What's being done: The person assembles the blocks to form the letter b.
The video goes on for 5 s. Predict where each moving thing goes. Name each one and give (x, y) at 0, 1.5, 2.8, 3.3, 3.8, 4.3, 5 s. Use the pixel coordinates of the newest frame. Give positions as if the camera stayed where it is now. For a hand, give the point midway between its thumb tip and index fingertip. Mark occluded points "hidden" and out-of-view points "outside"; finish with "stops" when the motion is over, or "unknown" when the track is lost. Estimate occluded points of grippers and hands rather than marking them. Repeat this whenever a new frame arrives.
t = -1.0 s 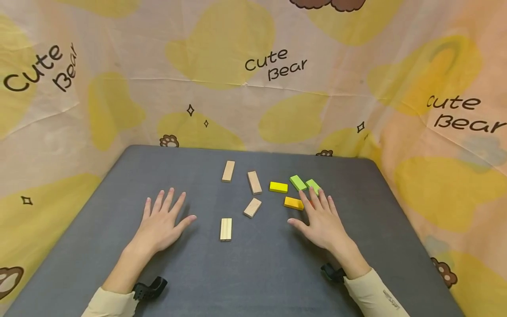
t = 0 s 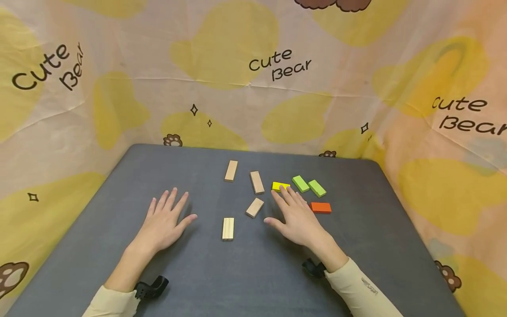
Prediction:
right hand: (266, 206) (245, 210) (243, 209) (250, 206) stops

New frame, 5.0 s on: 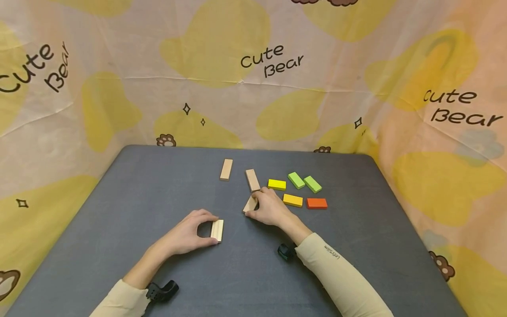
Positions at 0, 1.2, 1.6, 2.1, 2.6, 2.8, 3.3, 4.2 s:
plain wooden block: (250, 205) (232, 201) (227, 205) (223, 209) stops
right hand: (246, 206) (228, 202) (223, 205) (219, 209) stops

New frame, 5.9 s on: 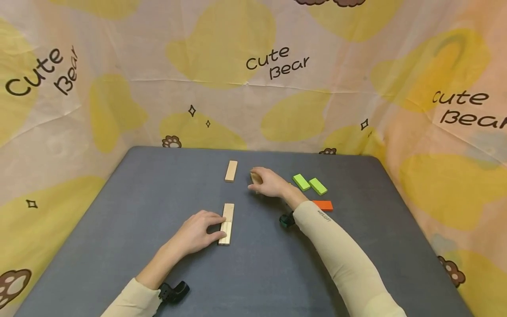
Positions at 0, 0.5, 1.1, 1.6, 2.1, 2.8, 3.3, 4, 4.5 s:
plain wooden block: (256, 179) (257, 182) (257, 182) (256, 180) (249, 178) (238, 181) (232, 187) stops
right hand: (246, 178) (250, 182) (252, 181) (251, 180) (244, 178) (233, 181) (227, 186) (226, 190) (226, 190)

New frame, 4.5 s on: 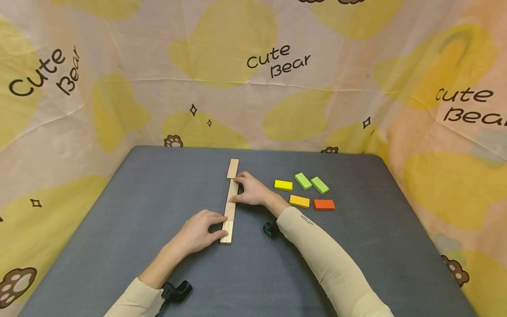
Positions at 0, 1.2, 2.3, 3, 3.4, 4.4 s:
left hand: (224, 227) (224, 226) (224, 226) (224, 225) (223, 216) (226, 171)

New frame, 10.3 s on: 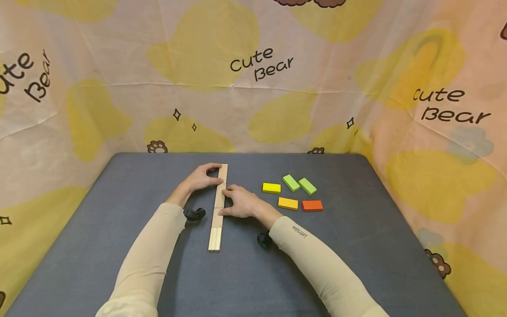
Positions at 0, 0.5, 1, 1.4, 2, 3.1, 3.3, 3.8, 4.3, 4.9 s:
bright yellow block: (272, 188) (272, 188) (272, 188) (272, 188) (272, 188) (270, 188) (270, 188) (269, 187) (267, 187) (255, 188)

